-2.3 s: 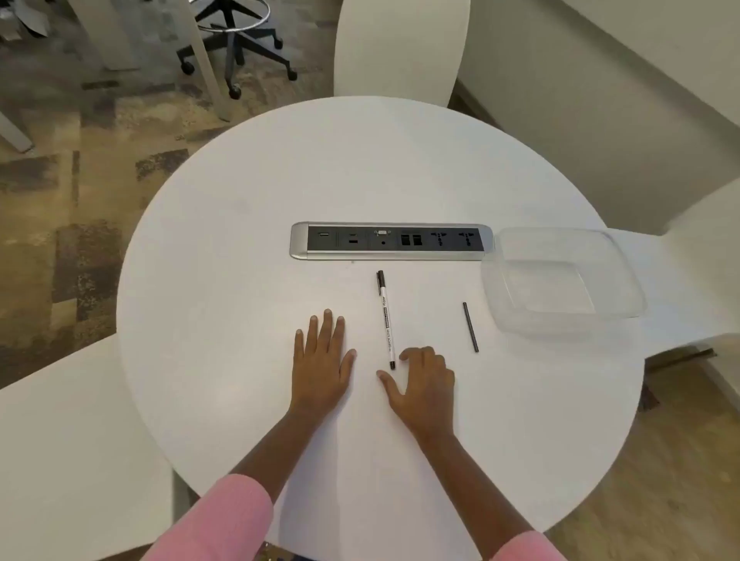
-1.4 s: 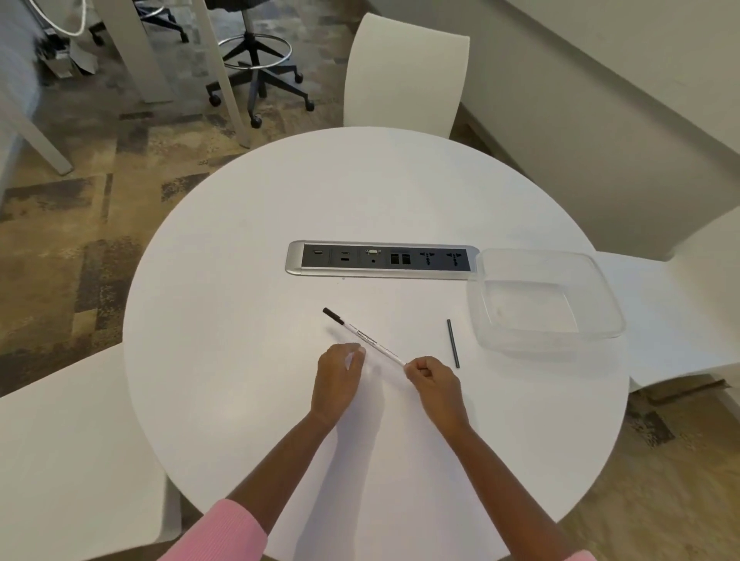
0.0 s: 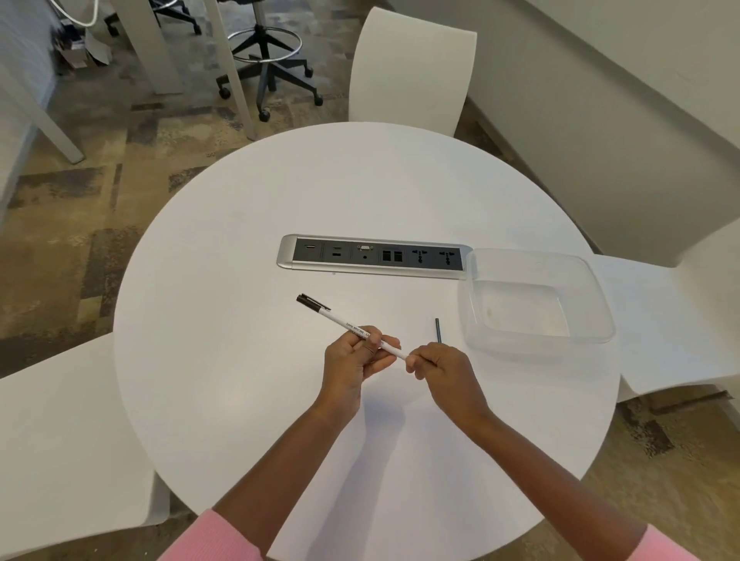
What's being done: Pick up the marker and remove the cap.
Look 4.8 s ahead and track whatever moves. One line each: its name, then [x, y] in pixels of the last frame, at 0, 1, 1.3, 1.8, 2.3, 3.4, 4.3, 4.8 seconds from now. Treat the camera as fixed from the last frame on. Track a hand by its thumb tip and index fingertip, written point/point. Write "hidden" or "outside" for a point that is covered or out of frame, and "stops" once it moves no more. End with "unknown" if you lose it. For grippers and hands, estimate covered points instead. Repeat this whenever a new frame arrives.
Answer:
white marker with black cap: [354, 330] [358, 340] [363, 343] [370, 335] [355, 334] [338, 332] stops
left hand: [379, 331]/[386, 337] [383, 334]/[389, 331] [388, 335]/[394, 336] [397, 333]/[401, 339] [380, 327]/[383, 326] [366, 327]/[369, 331] [359, 326]/[364, 329] [362, 321]/[366, 324]
right hand: [418, 358]/[406, 374] [421, 347]/[420, 337] [429, 342]/[433, 348] [430, 355]/[431, 371] [420, 350]/[420, 344] [400, 342]/[396, 360] [400, 342]/[396, 354] [396, 340]/[394, 354]

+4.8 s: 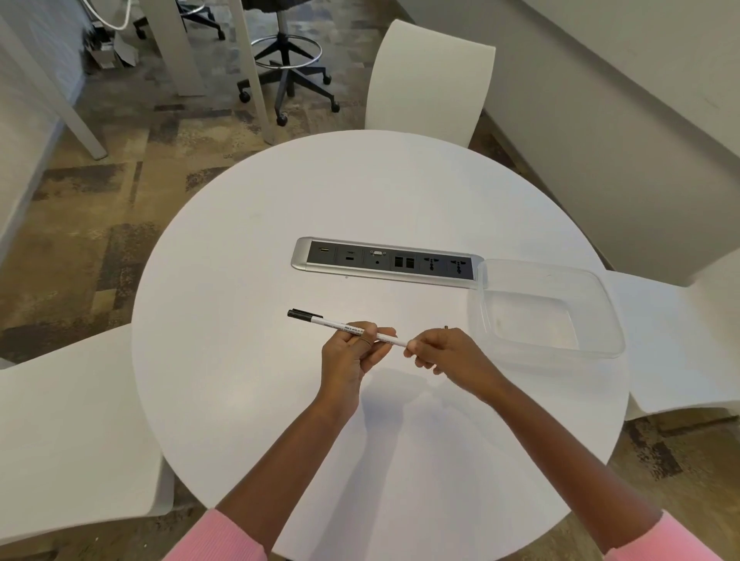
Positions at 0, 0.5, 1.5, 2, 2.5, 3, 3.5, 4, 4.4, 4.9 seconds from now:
white marker with black cap: [349, 329] [351, 326] [353, 326] [355, 314] [355, 317] [361, 317] [358, 314] [359, 307] stops
small black end cap: hidden hidden [414, 344] [415, 343] [415, 341] [417, 340] [419, 338] [420, 333] [420, 329] hidden
left hand: [374, 325]/[378, 327] [373, 321]/[378, 325] [374, 321]/[378, 324] [379, 312]/[384, 318] [375, 312]/[380, 317] [383, 315]/[389, 318] [378, 310]/[385, 312] [380, 305]/[387, 307] [379, 302]/[387, 304] [375, 300]/[383, 303]
right hand: [407, 344]/[404, 358] [412, 338]/[415, 350] [411, 341]/[417, 346] [417, 339]/[410, 361] [411, 347]/[415, 337] [422, 342]/[420, 347] [407, 340]/[414, 336] [425, 328]/[413, 342] [409, 337]/[416, 327] [415, 329]/[415, 331]

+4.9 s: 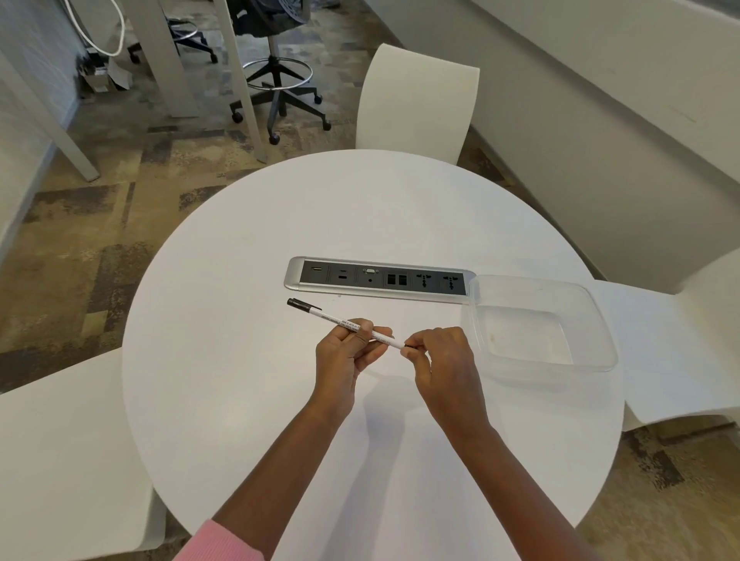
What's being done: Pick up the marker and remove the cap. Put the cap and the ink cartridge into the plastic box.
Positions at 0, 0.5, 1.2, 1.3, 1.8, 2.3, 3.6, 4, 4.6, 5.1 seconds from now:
white marker with black cap: [349, 325] [343, 327] [341, 338] [341, 340] [343, 342] [349, 343] [302, 324] [323, 316] [328, 329] [324, 338]
small black end cap: hidden hidden [401, 359] [401, 357] [405, 362] [410, 364] [427, 366] [432, 361] [424, 368] [417, 370]
left hand: [368, 321]/[376, 324] [365, 323]/[371, 328] [359, 334]/[365, 335] [359, 335]/[366, 336] [363, 337]/[370, 339] [368, 337]/[376, 340] [335, 321]/[337, 321] [347, 311]/[351, 314] [351, 327]/[357, 330] [347, 336]/[352, 338]
right hand: [408, 350]/[408, 352] [409, 343]/[396, 360] [401, 374]/[406, 361] [403, 371]/[406, 362] [398, 361]/[400, 357] [399, 377]/[409, 368] [441, 376]/[431, 393] [441, 368]/[435, 385] [430, 373]/[429, 372] [424, 377]/[424, 373]

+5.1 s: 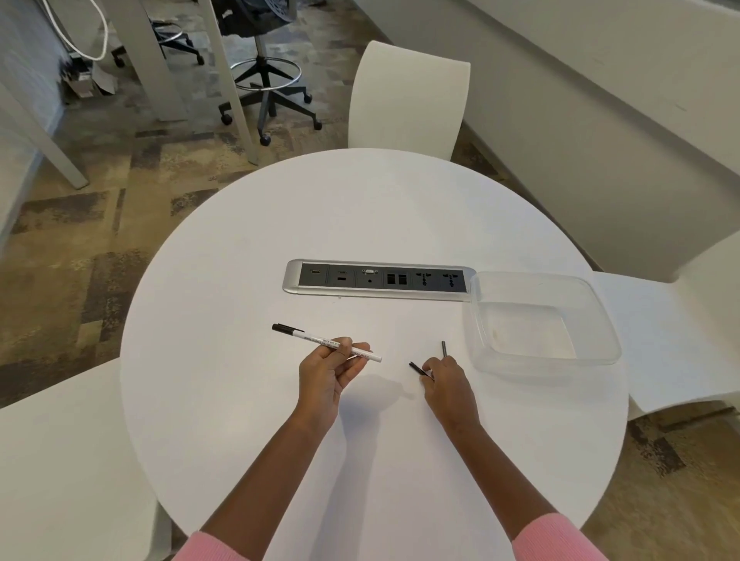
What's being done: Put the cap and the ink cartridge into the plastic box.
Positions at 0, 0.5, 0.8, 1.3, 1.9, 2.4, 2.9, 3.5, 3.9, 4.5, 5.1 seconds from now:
white marker with black cap: [327, 342] [334, 355] [355, 368] [376, 361] [422, 354] [418, 373] [414, 368] [423, 327] [430, 301] [409, 350] [399, 360]
left hand: [350, 339]/[355, 341] [356, 350]/[362, 355] [377, 369]/[382, 376] [376, 363]/[382, 377] [347, 369]/[332, 357] [341, 379]/[332, 352] stops
right hand: [429, 376]/[428, 372] [418, 378]/[411, 384] [388, 374]/[379, 388] [376, 387]/[371, 392] [398, 371]/[392, 368] [392, 377]/[391, 374] [397, 382]/[393, 380] [391, 347]/[388, 350] [397, 328]/[396, 325] [406, 386]/[408, 383] [396, 377]/[402, 363]

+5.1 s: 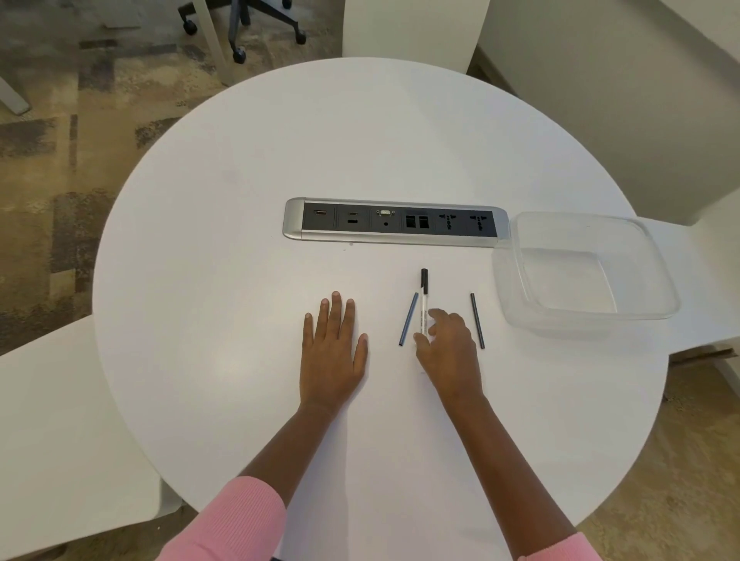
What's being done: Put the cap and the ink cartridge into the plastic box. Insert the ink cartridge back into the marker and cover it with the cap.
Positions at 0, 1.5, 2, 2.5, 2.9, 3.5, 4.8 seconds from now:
white marker with black cap: [424, 315] [420, 322] [420, 322] [420, 322] [420, 322] [420, 322] [375, 301]
blue ink cartridge: [408, 319] [550, 254] [549, 271] [546, 277] [564, 277] stops
left hand: [358, 336]/[345, 305] [385, 324]/[368, 309] [387, 326]/[370, 305] [385, 325]/[368, 303] [384, 328]/[369, 308] [378, 321]/[368, 314] [390, 306]/[406, 314]
right hand: [423, 335]/[429, 318] [570, 265]/[561, 258] [569, 263]/[554, 264] [564, 270]/[551, 267] [567, 227]/[558, 227] [435, 332]/[431, 327] [478, 317]/[477, 315]

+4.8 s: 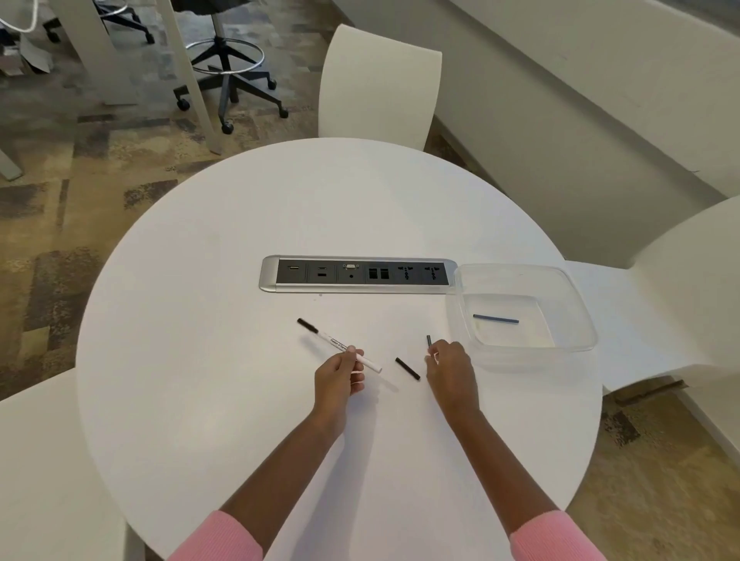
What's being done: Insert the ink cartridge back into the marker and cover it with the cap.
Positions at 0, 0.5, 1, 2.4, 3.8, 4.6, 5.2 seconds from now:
small black end cap: [407, 368] [407, 368] [407, 368] [407, 368] [402, 333] [406, 349] [404, 347]
dark gray ink cartridge: [429, 344] [436, 355] [430, 314] hidden hidden hidden hidden
left hand: [352, 349]/[365, 356] [353, 335]/[360, 340] [372, 334]/[379, 338] [366, 326]/[374, 328] [368, 335]/[372, 335] [375, 338]/[381, 340] [374, 340]/[380, 343]
right hand: [431, 356]/[432, 354] [441, 371]/[432, 373] [419, 319]/[415, 315] [431, 349]/[417, 335] [419, 341]/[414, 331] [411, 346]/[403, 346] [409, 346]/[403, 347]

